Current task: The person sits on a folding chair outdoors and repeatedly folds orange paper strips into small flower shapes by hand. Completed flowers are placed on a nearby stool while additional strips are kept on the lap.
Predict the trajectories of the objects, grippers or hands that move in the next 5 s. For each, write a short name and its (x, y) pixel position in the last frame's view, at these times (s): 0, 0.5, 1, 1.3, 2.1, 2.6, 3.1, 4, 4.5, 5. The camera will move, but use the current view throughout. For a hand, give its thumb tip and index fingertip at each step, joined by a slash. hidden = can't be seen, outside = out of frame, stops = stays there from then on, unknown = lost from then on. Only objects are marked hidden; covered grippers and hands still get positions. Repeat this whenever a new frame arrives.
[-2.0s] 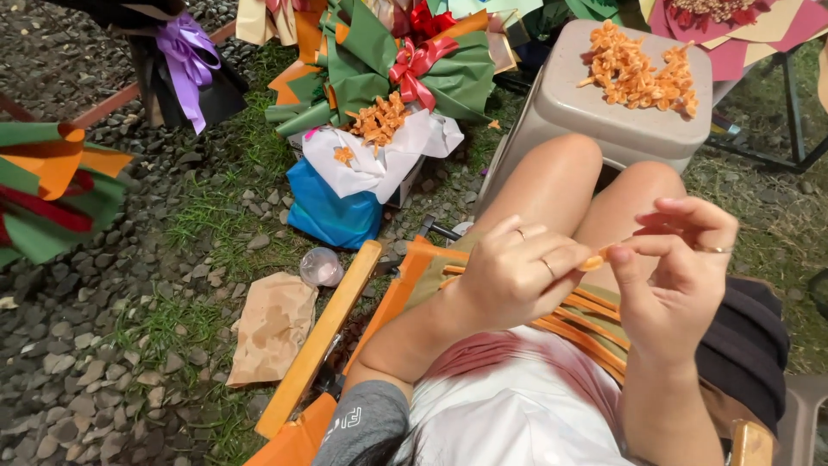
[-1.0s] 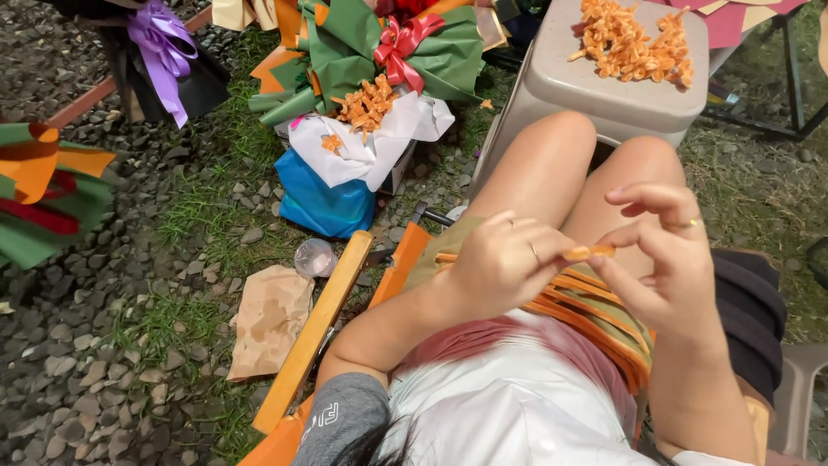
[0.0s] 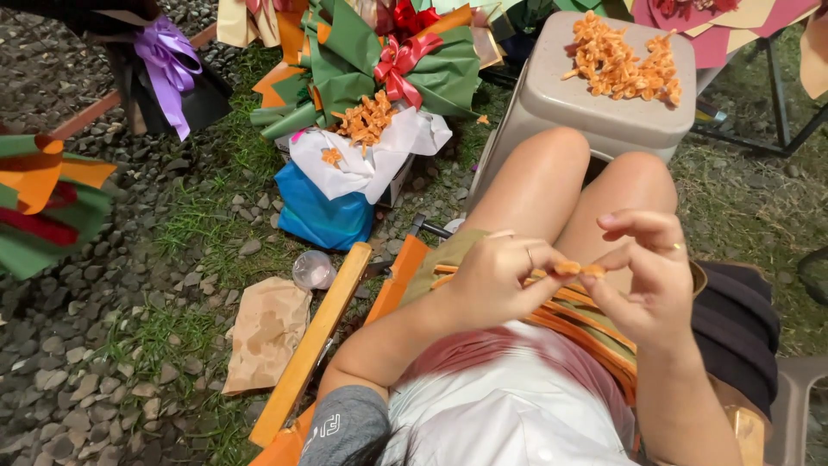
orange strip flower: (577, 269) (558, 237) (544, 240) (545, 241) (556, 230) (542, 240) (555, 267) (566, 298) (551, 297) (562, 283)
left hand: (569, 279)/(571, 274) (565, 247)/(555, 230) (544, 250)/(545, 235) (540, 244)/(545, 237) (544, 239)/(557, 228) (554, 252)/(554, 241) (558, 275)/(559, 275) (563, 293)/(545, 303) (553, 311)/(557, 312) (554, 282)/(539, 292)
right hand: (586, 269)/(590, 270) (551, 256)/(554, 225) (560, 258)/(553, 254) (560, 259)/(550, 255) (577, 239)/(577, 218) (554, 246)/(553, 226) (569, 254)/(573, 259) (572, 293)/(571, 286) (576, 305)/(567, 305) (568, 272)/(569, 265)

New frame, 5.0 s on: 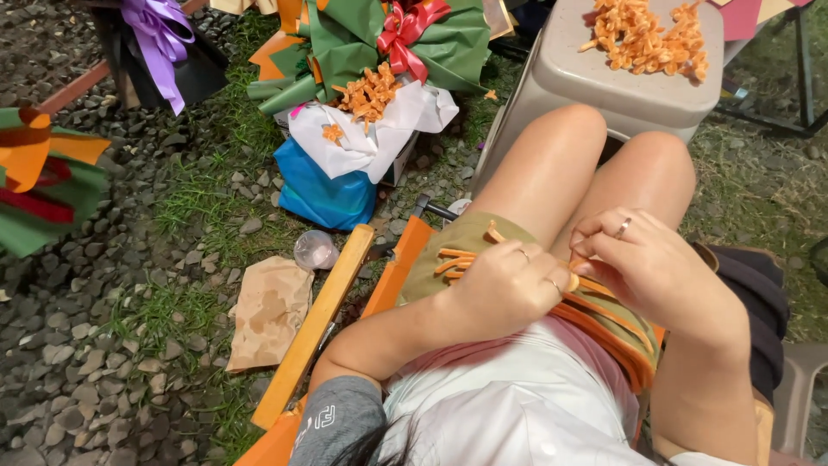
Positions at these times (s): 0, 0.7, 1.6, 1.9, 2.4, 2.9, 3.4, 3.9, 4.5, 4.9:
orange strip flower: (574, 273) (568, 231) (565, 226) (556, 222) (562, 225) (563, 240) (560, 228) (575, 255) (553, 232) (555, 249)
left hand: (567, 273)/(550, 283) (565, 228)/(568, 225) (565, 243)/(573, 234) (561, 230)/(559, 227) (568, 232)/(564, 219) (568, 247)/(573, 241) (565, 234)/(566, 226) (567, 253)/(583, 248) (563, 240)/(543, 189) (561, 269)/(551, 203)
right hand: (581, 262)/(582, 254) (600, 242)/(597, 241) (586, 240)/(579, 240) (590, 237)/(577, 232) (588, 236)/(577, 235) (579, 242)/(578, 235) (588, 239)/(580, 235) (586, 248)/(573, 250) (569, 246)/(570, 244) (576, 248)/(570, 230)

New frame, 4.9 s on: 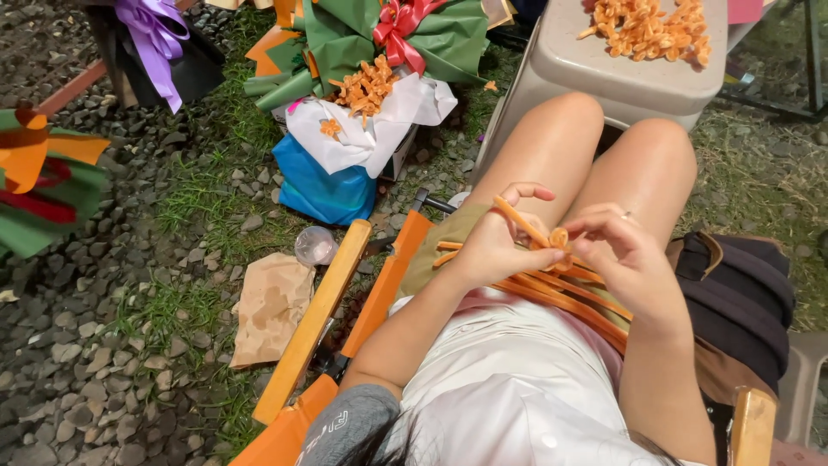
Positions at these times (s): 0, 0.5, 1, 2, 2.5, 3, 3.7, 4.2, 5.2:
orange strip flower: (555, 242) (552, 248) (564, 232) (564, 239) (559, 246) (560, 239) (559, 221) (556, 216) (550, 211)
left hand: (562, 262)/(551, 194) (560, 258)/(560, 195) (569, 252)/(540, 169) (557, 254)/(557, 259) (564, 257)/(565, 256) (562, 250)/(563, 246) (556, 228)/(559, 220) (554, 221)/(556, 217) (555, 226)/(553, 213)
right hand: (576, 241)/(570, 223) (556, 249)/(562, 233) (599, 224)/(589, 229) (574, 232)/(560, 225) (584, 230)/(581, 224) (583, 223)/(589, 228) (573, 228)/(582, 222) (557, 227)/(569, 219) (586, 239)/(558, 216)

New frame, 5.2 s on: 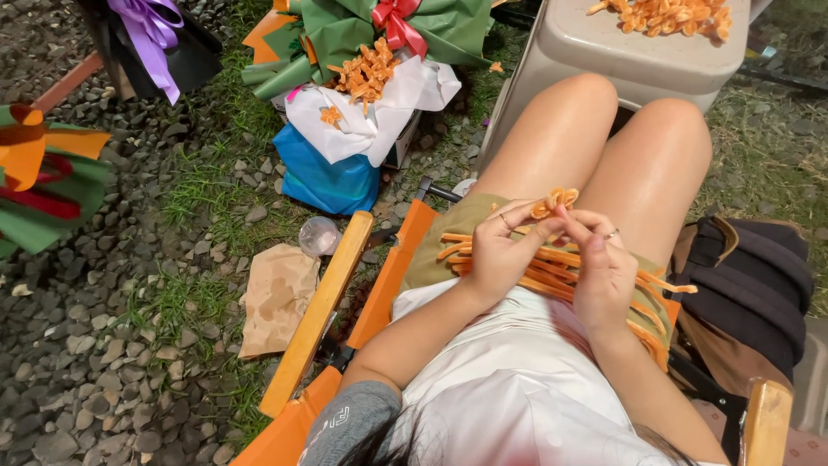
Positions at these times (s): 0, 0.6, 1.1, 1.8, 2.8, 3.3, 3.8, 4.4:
orange strip flower: (555, 203) (557, 243) (563, 249) (566, 231) (570, 263) (575, 275) (578, 283) (573, 254)
left hand: (560, 219)/(558, 206) (559, 245)/(557, 247) (564, 252)/(566, 248) (544, 243)/(553, 238) (566, 269)/(561, 267) (567, 283)/(563, 286) (579, 296)/(568, 297) (570, 267)/(566, 263)
right hand: (592, 233)/(563, 209) (570, 226)/(568, 225) (570, 234)/(566, 236) (571, 228)/(577, 227) (577, 251)/(586, 261) (593, 271)/(591, 274) (608, 275)/(599, 268) (587, 262)/(584, 238)

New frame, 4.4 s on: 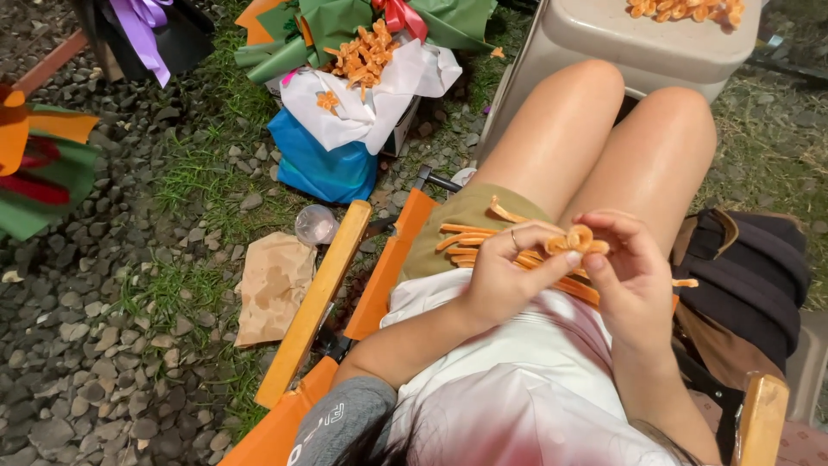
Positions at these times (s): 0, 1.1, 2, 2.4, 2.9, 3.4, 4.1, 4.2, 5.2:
orange strip flower: (577, 243) (547, 232) (540, 270) (536, 283) (536, 302) (542, 288) (538, 291) (537, 298) (531, 299)
left hand: (574, 257)/(570, 253) (549, 239)/(552, 219) (533, 275)/(546, 266) (534, 291)/(547, 279) (532, 300)/(547, 294) (542, 295)/(549, 276) (542, 297)/(552, 277) (540, 309)/(550, 289) (532, 309)/(542, 293)
right hand: (592, 251)/(589, 228) (562, 257)/(574, 215) (566, 293)/(561, 274) (556, 291)/(558, 282) (540, 290)/(536, 299) (556, 288)/(561, 276) (556, 289)/(559, 279) (558, 297)/(557, 288) (548, 295)/(553, 282)

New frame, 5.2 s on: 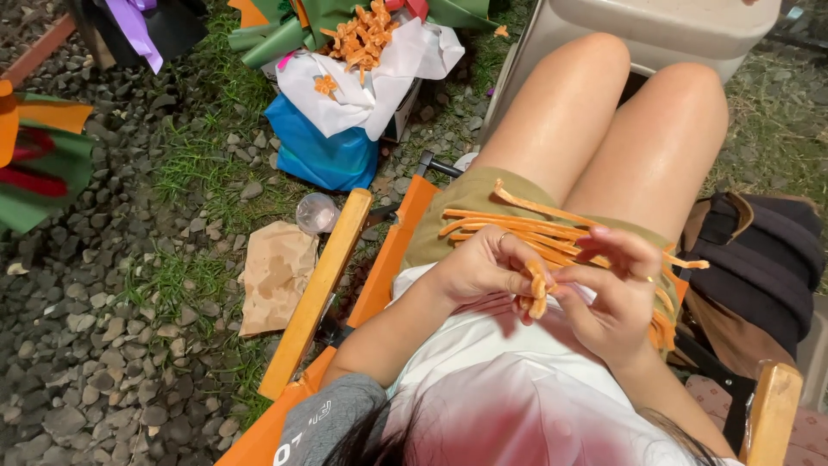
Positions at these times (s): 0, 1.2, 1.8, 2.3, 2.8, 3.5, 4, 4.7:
orange strip flower: (537, 290) (538, 283) (542, 302) (540, 272) (551, 278) (549, 292) (539, 287) (566, 296)
left hand: (538, 300)/(549, 284) (533, 284)/(549, 280) (534, 306)/(548, 297) (533, 272)/(548, 264) (546, 280)/(557, 274) (548, 294)/(559, 275) (535, 295)/(552, 281) (555, 295)/(579, 292)
right hand: (555, 286)/(560, 273) (559, 287)/(565, 282) (553, 293)/(554, 298) (574, 282)/(581, 281) (580, 275)/(577, 274) (571, 287)/(564, 284) (566, 298)/(569, 284) (584, 315)/(594, 304)

